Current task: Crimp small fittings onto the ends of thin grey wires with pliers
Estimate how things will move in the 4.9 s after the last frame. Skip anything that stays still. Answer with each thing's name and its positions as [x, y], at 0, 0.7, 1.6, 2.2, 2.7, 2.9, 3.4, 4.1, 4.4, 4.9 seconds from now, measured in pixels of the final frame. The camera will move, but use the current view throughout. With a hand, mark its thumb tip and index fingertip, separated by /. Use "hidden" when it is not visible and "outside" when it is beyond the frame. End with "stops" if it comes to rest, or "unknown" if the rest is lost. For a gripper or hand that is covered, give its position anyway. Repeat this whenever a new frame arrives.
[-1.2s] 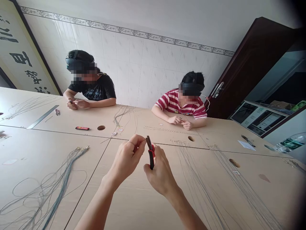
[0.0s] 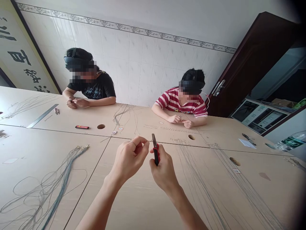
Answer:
red and black pliers: [155, 148] [156, 152] [156, 153] [157, 150] [153, 152] [155, 151] [151, 155] stops
thin grey wire: [150, 141] [153, 149] [152, 150] [153, 151] [147, 153] [147, 152] [146, 143] [145, 146] [148, 144] [147, 144]
left hand: [146, 145]/[145, 151] [151, 149]/[135, 158] [150, 151]/[135, 162] [150, 152]/[137, 161] [146, 156]/[132, 165] [145, 154]/[133, 161] [128, 132]/[132, 145] [131, 133]/[134, 151] [148, 146]/[144, 164] [146, 145]/[142, 160]
right hand: [154, 160]/[151, 154] [154, 164]/[153, 159] [155, 162]/[154, 159] [155, 160]/[154, 156] [153, 162]/[152, 159] [154, 162]/[152, 159] [150, 166]/[150, 163] [152, 169]/[152, 165] [154, 168]/[152, 164] [154, 167]/[153, 163]

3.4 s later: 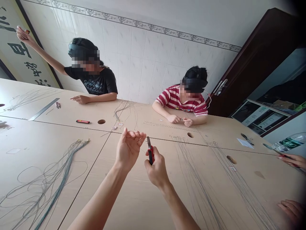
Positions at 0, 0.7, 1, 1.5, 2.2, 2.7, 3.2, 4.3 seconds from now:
red and black pliers: [150, 149] [153, 151] [153, 151] [152, 150] [153, 150] [162, 148] [160, 151] [162, 155]
thin grey wire: [145, 138] [144, 141] [147, 139] [146, 139] [147, 143] [147, 147] [147, 151] [148, 152]
left hand: [128, 127]/[131, 139] [131, 127]/[133, 144] [147, 140]/[143, 158] [145, 140]/[141, 153] [147, 143]/[145, 153] [145, 148]/[142, 155] [145, 152]/[144, 157] [147, 152]/[147, 150]
right hand: [148, 160]/[148, 157] [151, 163]/[150, 159] [152, 162]/[151, 158] [152, 161]/[151, 158] [151, 160]/[150, 156] [153, 150]/[153, 153] [149, 152]/[152, 159] [152, 153]/[153, 158]

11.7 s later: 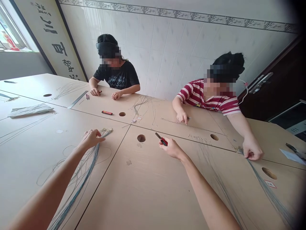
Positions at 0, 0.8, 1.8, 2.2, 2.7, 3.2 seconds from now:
red and black pliers: [162, 140] [161, 143] [163, 144] [160, 144] [146, 149] [152, 155]
thin grey wire: hidden [95, 135] [97, 128] [95, 125] [136, 143] [145, 151]
left hand: [105, 139]/[99, 137] [98, 133]/[96, 133] [97, 123]/[96, 123] [97, 121]/[96, 121] [137, 141]/[134, 140] [145, 147]/[142, 147]
right hand: [161, 147]/[161, 145] [161, 149]/[161, 148] [163, 151]/[163, 150] [159, 151]/[160, 150] [141, 145]/[139, 148] [147, 150]/[146, 152]

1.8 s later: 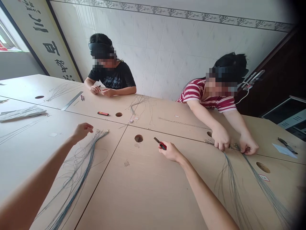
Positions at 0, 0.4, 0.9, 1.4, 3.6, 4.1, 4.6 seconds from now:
red and black pliers: [161, 144] [158, 144] [144, 150] [150, 156] [203, 142] [198, 148] [194, 143]
thin grey wire: [93, 130] [91, 127] [133, 144] [143, 152] [188, 152] [182, 151] [179, 141]
left hand: [93, 125]/[92, 125] [92, 123]/[92, 124] [134, 143]/[131, 142] [142, 148]/[139, 148] unknown
right hand: [161, 151]/[161, 150] [157, 151]/[158, 151] [138, 147]/[137, 149] [144, 152]/[143, 154] [195, 143]/[197, 151] [192, 148]/[191, 157] [190, 143]/[189, 150]

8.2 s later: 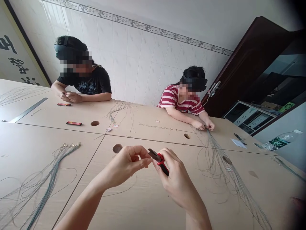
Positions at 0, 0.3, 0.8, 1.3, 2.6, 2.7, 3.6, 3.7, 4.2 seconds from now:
red and black pliers: [159, 160] [160, 158] [164, 155] [164, 156] [168, 153] [166, 155] stops
thin grey wire: [151, 158] [150, 155] [151, 152] [152, 153] [152, 148] [153, 149] stops
left hand: [152, 159]/[148, 167] [148, 155]/[143, 163] [150, 148]/[145, 157] [149, 151]/[145, 159] [148, 144]/[146, 155] [150, 145]/[147, 156] [150, 148]/[149, 154] stops
right hand: [158, 162]/[158, 167] [156, 159]/[156, 163] [155, 154]/[156, 159] [156, 155]/[157, 159] [157, 150]/[155, 154] [157, 151]/[156, 156] [154, 153]/[153, 158] [153, 153]/[152, 157] [154, 153]/[155, 160]

